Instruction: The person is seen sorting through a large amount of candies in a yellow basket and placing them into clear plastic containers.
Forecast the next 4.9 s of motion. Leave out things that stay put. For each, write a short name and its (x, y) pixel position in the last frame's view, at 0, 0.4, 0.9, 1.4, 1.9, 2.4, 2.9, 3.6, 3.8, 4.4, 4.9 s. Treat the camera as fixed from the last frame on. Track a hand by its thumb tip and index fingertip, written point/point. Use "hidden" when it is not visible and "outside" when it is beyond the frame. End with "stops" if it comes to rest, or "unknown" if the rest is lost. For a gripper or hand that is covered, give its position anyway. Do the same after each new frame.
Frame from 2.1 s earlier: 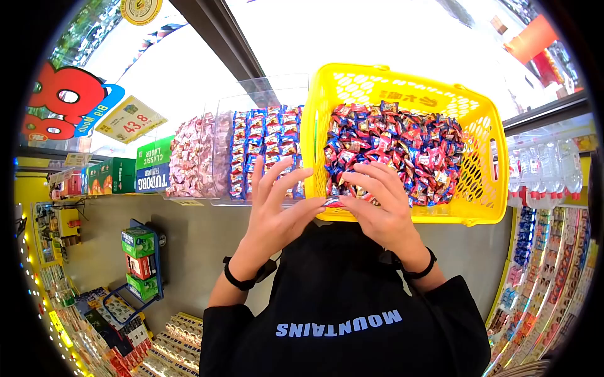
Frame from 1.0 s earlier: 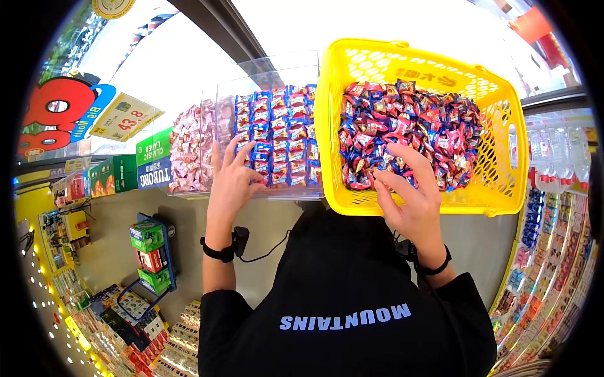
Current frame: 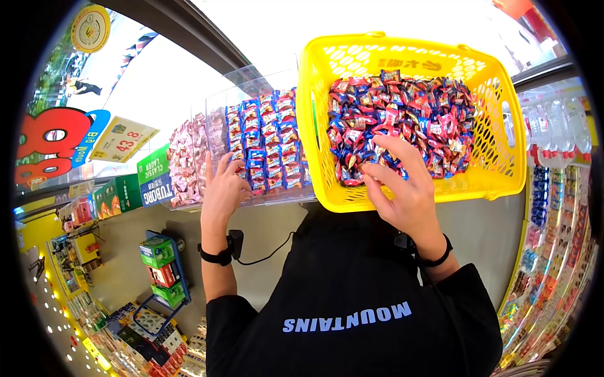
red and blue wrapped candy: hidden hidden hidden hidden hidden hidden (460, 181) (333, 201) (320, 199) (265, 175) (262, 186)
left hand: (247, 197)/(248, 193) (249, 185)/(250, 180) (315, 176)/(320, 147) (378, 144)/(413, 118) (453, 154)/(460, 148) (434, 163)/(441, 153) (447, 183)/(457, 176) (328, 209)/(324, 199) (316, 208)/(314, 194) (265, 181)/(255, 174) (271, 198)/(267, 188)
right hand: (370, 177)/(371, 167) (370, 177)/(372, 168) (367, 181)/(370, 171) (474, 165)/(482, 155) (493, 162)/(499, 154) (494, 160)/(500, 152) (469, 192)/(482, 177) (347, 207)/(346, 194) (333, 205)/(331, 191) (327, 193)/(326, 177) (329, 190)/(324, 173)

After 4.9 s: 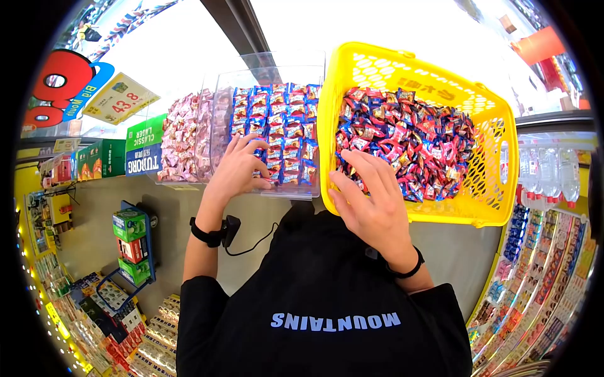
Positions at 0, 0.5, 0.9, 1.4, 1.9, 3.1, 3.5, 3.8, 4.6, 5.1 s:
red and blue wrapped candy: hidden hidden hidden hidden hidden (295, 188) (271, 187) (271, 181) hidden hidden
left hand: (266, 189)/(264, 179) (267, 181)/(264, 173) (290, 164)/(287, 148) (288, 162)/(284, 144) (285, 163)/(283, 149) (292, 203)/(287, 177) (270, 191)/(264, 180) (267, 187)/(263, 174) (279, 183)/(280, 174) (278, 183)/(284, 179)
right hand: (337, 192)/(338, 175) (338, 191)/(339, 174) (340, 203)/(340, 186) (419, 166)/(414, 150) (391, 174)/(387, 162) (308, 194)/(310, 183) (285, 194)/(289, 186) (285, 186)/(291, 184) (328, 170)/(323, 158) (328, 170)/(324, 155)

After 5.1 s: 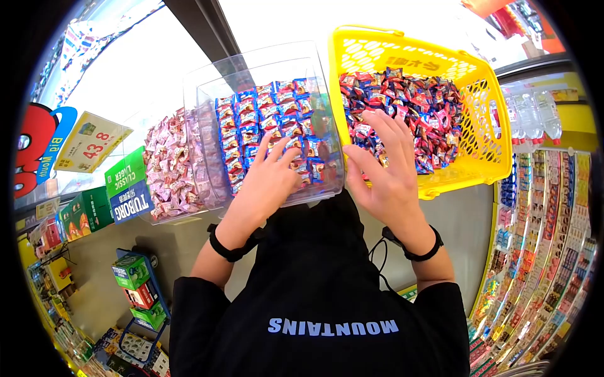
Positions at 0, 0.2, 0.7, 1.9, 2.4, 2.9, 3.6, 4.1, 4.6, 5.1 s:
red and blue wrapped candy: hidden hidden hidden hidden hidden (471, 169) (394, 172) (395, 168) (400, 165) (400, 167)
left hand: (290, 189)/(295, 183) (291, 189)/(295, 186) (296, 174)/(301, 157) (441, 107)/(441, 95) (467, 124)/(466, 113) (467, 180)/(470, 163) (378, 178)/(391, 165) (380, 168)/(377, 165) (386, 171)/(393, 160) (383, 178)/(398, 161)
right hand: (355, 163)/(350, 149) (353, 163)/(352, 148) (347, 170)/(346, 153) (483, 157)/(488, 151) (484, 157)/(491, 146) (472, 174)/(481, 161) (398, 181)/(404, 164) (402, 172)/(411, 161) (402, 172)/(407, 157) (400, 173)/(403, 157)

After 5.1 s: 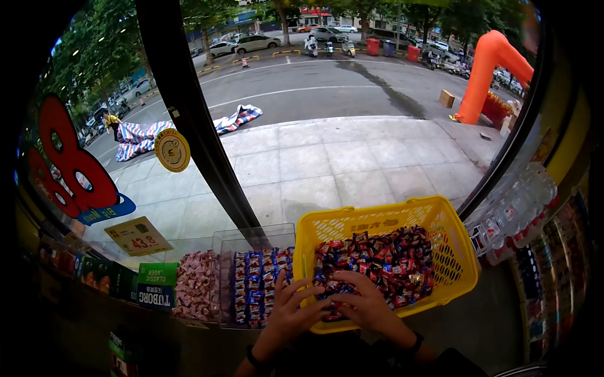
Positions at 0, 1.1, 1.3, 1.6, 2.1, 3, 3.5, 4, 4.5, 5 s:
red and blue wrapped candy: (333, 305) (329, 310) (326, 311) (325, 313) (283, 300) hidden hidden hidden hidden hidden
left hand: (324, 313)/(328, 302) (322, 312)/(321, 305) (325, 316)/(326, 304) (326, 319)/(323, 307) (285, 304)/(277, 298) (288, 311)/(287, 308) (294, 305)/(293, 288) (331, 305)/(330, 286) (328, 305)/(324, 279) (329, 306)/(322, 278)
right hand: (335, 310)/(333, 299) (339, 312)/(335, 306) (338, 312)/(335, 309) (337, 316)/(333, 311) (337, 304)/(334, 298) (340, 302)/(335, 297) (339, 302)/(336, 297) (364, 311)/(362, 302) (355, 287)/(347, 279) (345, 292)/(338, 283)

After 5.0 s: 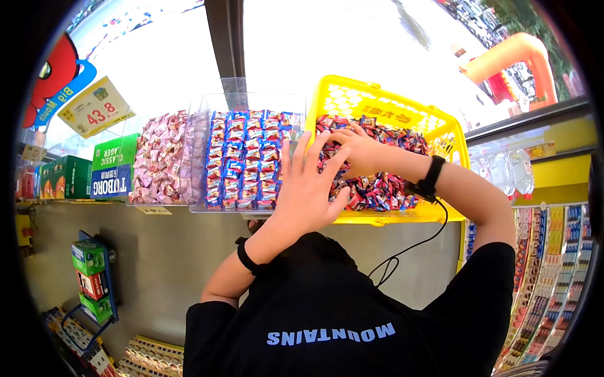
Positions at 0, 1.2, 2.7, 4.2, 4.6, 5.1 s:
red and blue wrapped candy: hidden (280, 214) (220, 195) hidden hidden hidden
left hand: (343, 189)/(345, 151) (268, 206)/(278, 197) (214, 205)/(210, 183) unknown
right hand: (344, 178)/(337, 165) (287, 217)/(281, 203) (239, 212)/(234, 187) (216, 111)/(218, 114) (221, 160)/(220, 146) (303, 209)/(306, 190)

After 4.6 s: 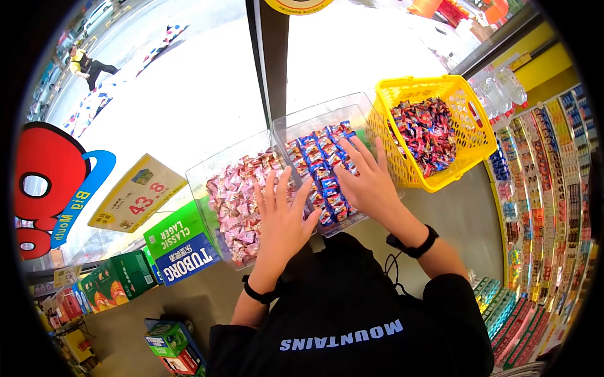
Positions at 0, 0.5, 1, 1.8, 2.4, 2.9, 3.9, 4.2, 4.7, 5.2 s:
left hand: (317, 211)/(310, 180) (378, 206)/(379, 177) (434, 176)/(437, 153) (434, 176)/(435, 152) (436, 175)/(435, 154) (436, 176)/(435, 155) (438, 177)/(436, 157) (433, 178)/(436, 168) (431, 184)/(435, 177) (351, 177)/(317, 158)
right hand: (343, 182)/(340, 171) (424, 189)/(426, 175) (452, 174)/(455, 158) (409, 153)/(391, 142) (399, 147)/(385, 139) (401, 148)/(385, 142) (458, 183)/(451, 165) (452, 177)/(453, 165) (448, 174)/(449, 172) (445, 170)/(446, 169)

